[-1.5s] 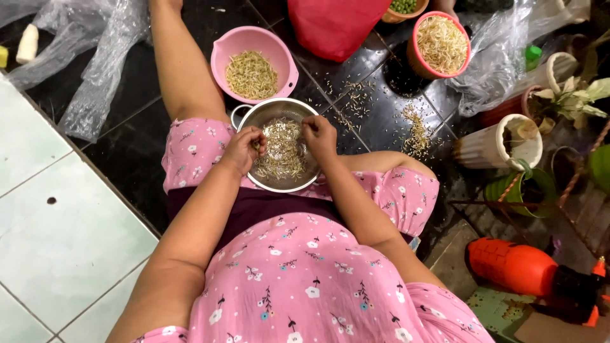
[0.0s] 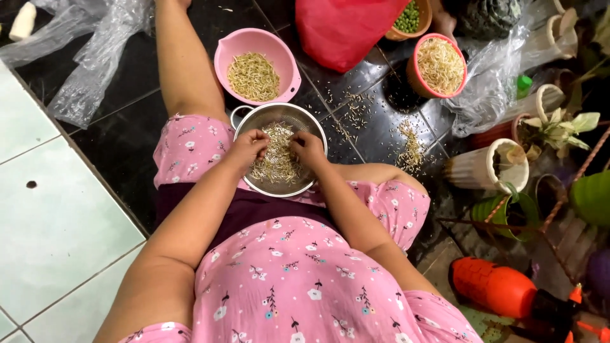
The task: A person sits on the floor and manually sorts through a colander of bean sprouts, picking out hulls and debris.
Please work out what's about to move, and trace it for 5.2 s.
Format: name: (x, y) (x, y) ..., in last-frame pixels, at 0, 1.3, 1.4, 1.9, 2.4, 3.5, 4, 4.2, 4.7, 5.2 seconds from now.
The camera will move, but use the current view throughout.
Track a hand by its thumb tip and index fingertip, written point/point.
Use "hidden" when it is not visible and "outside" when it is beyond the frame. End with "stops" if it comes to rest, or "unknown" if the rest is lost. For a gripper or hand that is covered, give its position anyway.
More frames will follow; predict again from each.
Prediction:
handful of bean sprouts: (261, 152) hidden hidden hidden (258, 141) (250, 142) (240, 136) stops
left hand: (268, 141)/(268, 139) (276, 155)/(275, 151) (277, 156)/(275, 150) (276, 155)/(275, 150) (273, 147)/(273, 145) (249, 126)/(256, 133) (217, 115)/(240, 127) stops
right hand: (290, 146)/(290, 141) (277, 150)/(278, 147) (278, 149)/(277, 149) (276, 146)/(277, 146) (300, 127)/(301, 127) (282, 146)/(277, 134) (273, 163)/(265, 151) (279, 143)/(279, 130) (266, 152)/(260, 142) (267, 156)/(264, 150)

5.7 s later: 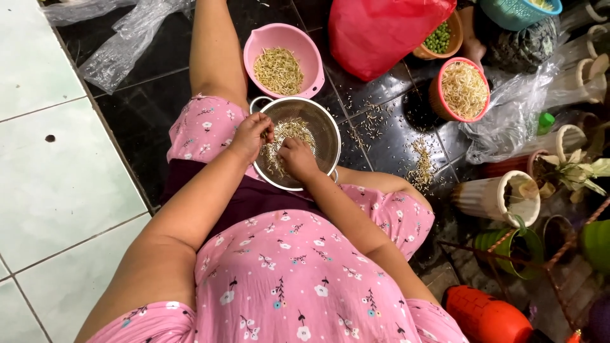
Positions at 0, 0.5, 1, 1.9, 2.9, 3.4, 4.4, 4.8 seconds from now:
left hand: (269, 117)/(269, 121) (270, 118)/(271, 122) (277, 126)/(279, 126) (286, 141)/(286, 140) (274, 126)/(279, 118) (277, 127)/(283, 121) (251, 110)/(277, 120) (250, 109)/(279, 121)
right hand: (282, 157)/(282, 157) (280, 158)/(280, 160) (289, 150)/(289, 147) (293, 139)/(293, 135) (311, 140)/(306, 133) (309, 143)/(307, 136) (311, 135)/(309, 135) (303, 140)/(303, 140)

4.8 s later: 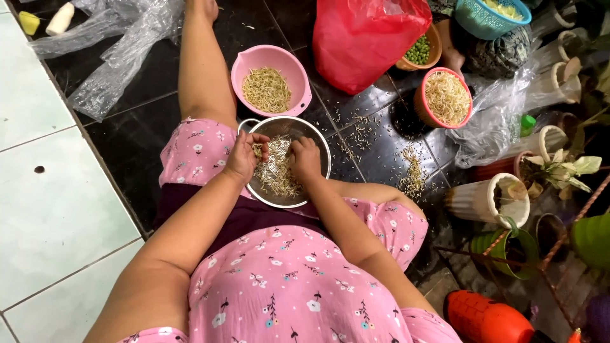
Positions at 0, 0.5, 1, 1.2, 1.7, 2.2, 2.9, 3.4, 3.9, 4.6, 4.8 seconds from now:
handful of bean sprouts: (257, 150) (258, 148) (255, 174) (259, 152) (259, 157) (259, 151) (261, 156) (270, 158) (271, 159) (264, 163) (262, 159)
left hand: (238, 127)/(268, 136) (239, 127)/(269, 136) (237, 154)/(264, 161) (241, 132)/(268, 140) (238, 134)/(268, 143) (229, 131)/(267, 138) (261, 140)/(272, 142) (285, 164)/(284, 157) (280, 162)/(281, 159) (262, 138)/(276, 155) (255, 134)/(275, 152)
right hand: (293, 153)/(293, 154) (293, 151)/(293, 150) (282, 187)/(283, 183) (296, 159)/(295, 152) (304, 156)/(301, 147) (291, 162)/(293, 159) (288, 156)/(287, 156) (290, 157)/(290, 158) (289, 158)/(289, 160) (290, 172)/(291, 169) (302, 153)/(300, 144)

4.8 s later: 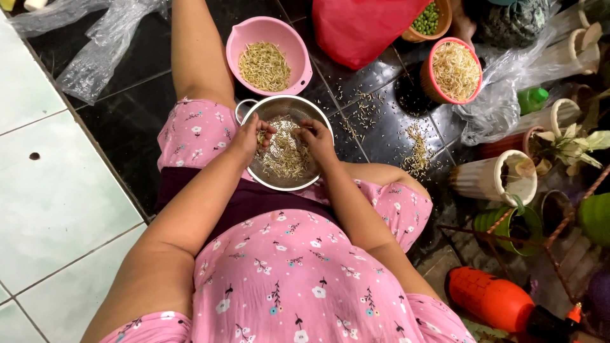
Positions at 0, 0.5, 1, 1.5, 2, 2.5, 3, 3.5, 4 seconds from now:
handful of bean sprouts: (261, 137) (254, 128) stops
left hand: (253, 111)/(275, 131) (224, 106)/(265, 116) (216, 105)/(259, 113) (218, 105)/(259, 113) (222, 104)/(260, 113) stops
right hand: (302, 131)/(300, 121) (305, 127)/(306, 118) (273, 154)/(270, 144) (277, 157)/(272, 158) (273, 159)/(264, 146) (277, 150)/(274, 143) (287, 139)/(284, 120) (288, 141)/(290, 130) (277, 141)/(273, 127)

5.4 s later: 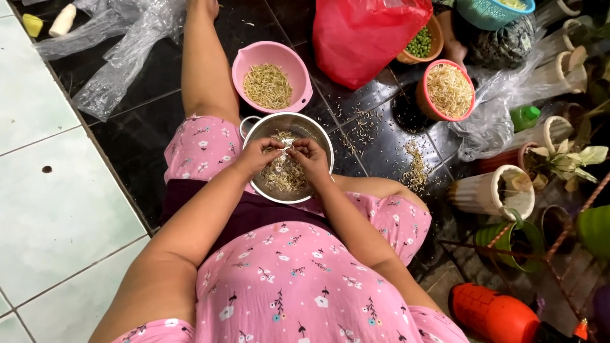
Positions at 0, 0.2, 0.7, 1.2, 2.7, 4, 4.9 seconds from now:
left hand: (282, 154)/(283, 148) (283, 155)/(284, 148) (283, 157)/(282, 152) (282, 157)/(282, 154) (284, 160)/(282, 158) (273, 145)/(277, 140) (264, 141)/(270, 139)
right hand: (292, 151)/(295, 142) (289, 153)/(290, 144) (283, 160)/(285, 143) (284, 158)/(285, 141) (287, 157)/(285, 157) (343, 140)/(344, 136) (287, 184)/(284, 182)

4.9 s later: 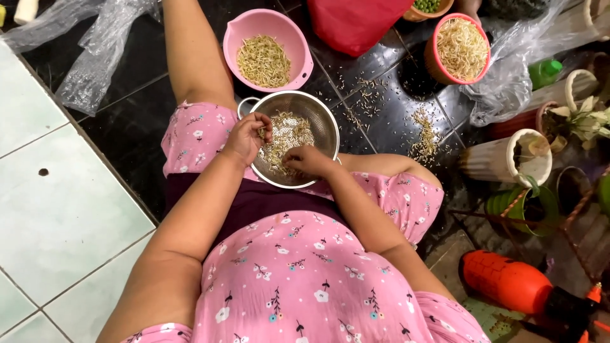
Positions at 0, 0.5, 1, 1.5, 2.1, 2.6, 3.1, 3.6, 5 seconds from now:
handful of bean sprouts: (261, 132) (257, 129) (253, 123) (250, 124) (251, 125) (256, 128) stops
left hand: (260, 121)/(267, 118) (250, 113)/(264, 116) (233, 106)/(258, 111) (230, 107)/(256, 111) (229, 108)/(258, 112) (235, 107)/(264, 113) stops
right hand: (289, 166)/(285, 164) (292, 156)/(289, 153) (287, 141)/(283, 126) (287, 137)/(284, 116) (286, 141)/(282, 127) (288, 142)/(281, 133) (308, 127)/(308, 122) (307, 129)/(305, 125) (297, 137)/(291, 116)

